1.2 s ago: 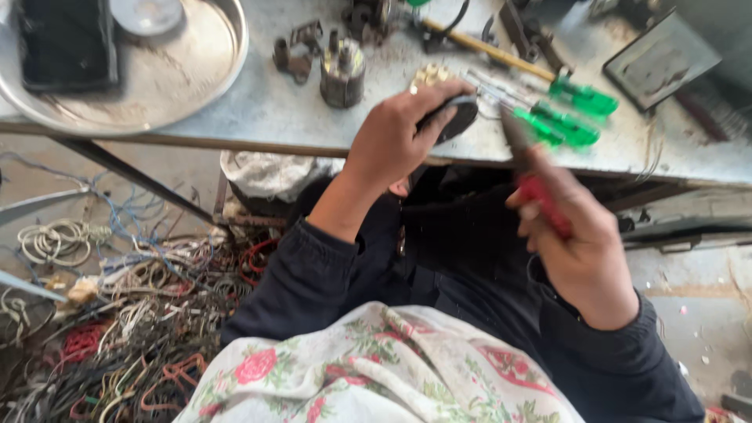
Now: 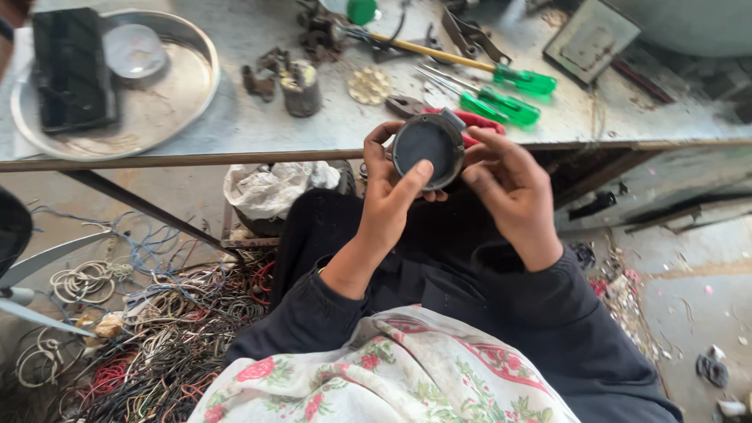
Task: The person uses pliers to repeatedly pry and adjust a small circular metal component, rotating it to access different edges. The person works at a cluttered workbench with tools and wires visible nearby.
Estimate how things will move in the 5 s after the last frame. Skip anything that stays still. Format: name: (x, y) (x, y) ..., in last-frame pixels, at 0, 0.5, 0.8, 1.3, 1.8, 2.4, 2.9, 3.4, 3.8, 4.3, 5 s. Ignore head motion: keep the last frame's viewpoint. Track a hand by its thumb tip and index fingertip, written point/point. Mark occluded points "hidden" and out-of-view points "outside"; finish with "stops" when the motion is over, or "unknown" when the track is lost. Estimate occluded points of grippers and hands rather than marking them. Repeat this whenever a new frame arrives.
round dark metal housing: (428, 152) (465, 190) (595, 89) (595, 34) (591, 40) (601, 48) (579, 46) (460, 235) (445, 243) (419, 244) (420, 271)
left hand: (423, 164)/(401, 129) (419, 184)/(441, 161) (386, 143)/(377, 116) (378, 117)/(371, 110) (382, 118)/(376, 113) (380, 118)/(375, 115) (380, 120)/(374, 114) (410, 195)/(489, 190) (396, 210)/(466, 205) (382, 260)/(432, 196) (379, 306)/(458, 234)
right hand: (470, 170)/(475, 131) (474, 201)/(488, 171) (590, 99)/(626, 66) (577, 5)/outside (578, 11)/outside (618, 2)/outside (583, 72)/(617, 24) (451, 260)/(447, 269) (434, 285)/(421, 281) (420, 304)/(418, 289) (425, 305)/(422, 300)

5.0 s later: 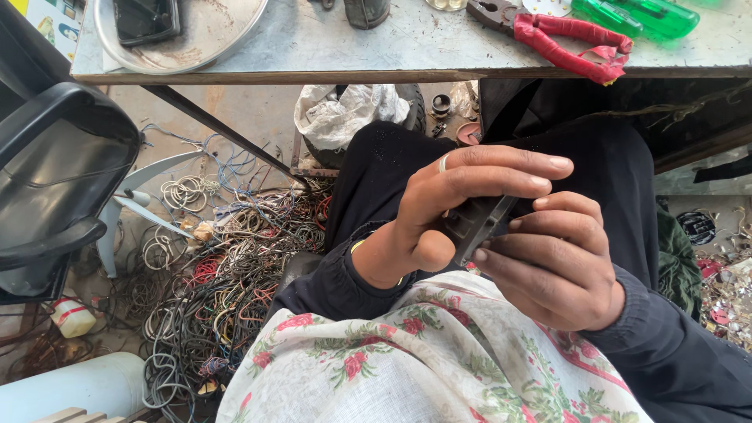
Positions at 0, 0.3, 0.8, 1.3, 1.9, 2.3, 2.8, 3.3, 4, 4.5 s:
round dark metal housing: (479, 221) (487, 218) (421, 117) (414, 99) (422, 135) (438, 185) (443, 207) (418, 198) (402, 205) (387, 166)
red-handled pliers: (548, 35) (548, 35) (548, 35) (538, 24) (513, 268) (496, 285) (483, 284) (451, 260) (440, 255) (423, 232)
left hand: (420, 254)/(535, 183) (453, 273)/(542, 177) (354, 85)/(439, 61) (356, 65)/(415, 41) (394, 121)/(451, 106) (428, 218)/(505, 179) (445, 234)/(495, 202) (411, 231)/(458, 185) (404, 232)/(443, 189) (366, 167)/(385, 155)
right hand: (481, 259)/(477, 254) (481, 262)/(484, 249) (543, 159)/(538, 135) (565, 21)/(553, 7) (525, 272)/(507, 246) (489, 296)/(473, 253) (486, 291)/(469, 261) (446, 317)/(439, 228) (438, 301)/(428, 241) (428, 272)/(431, 231)

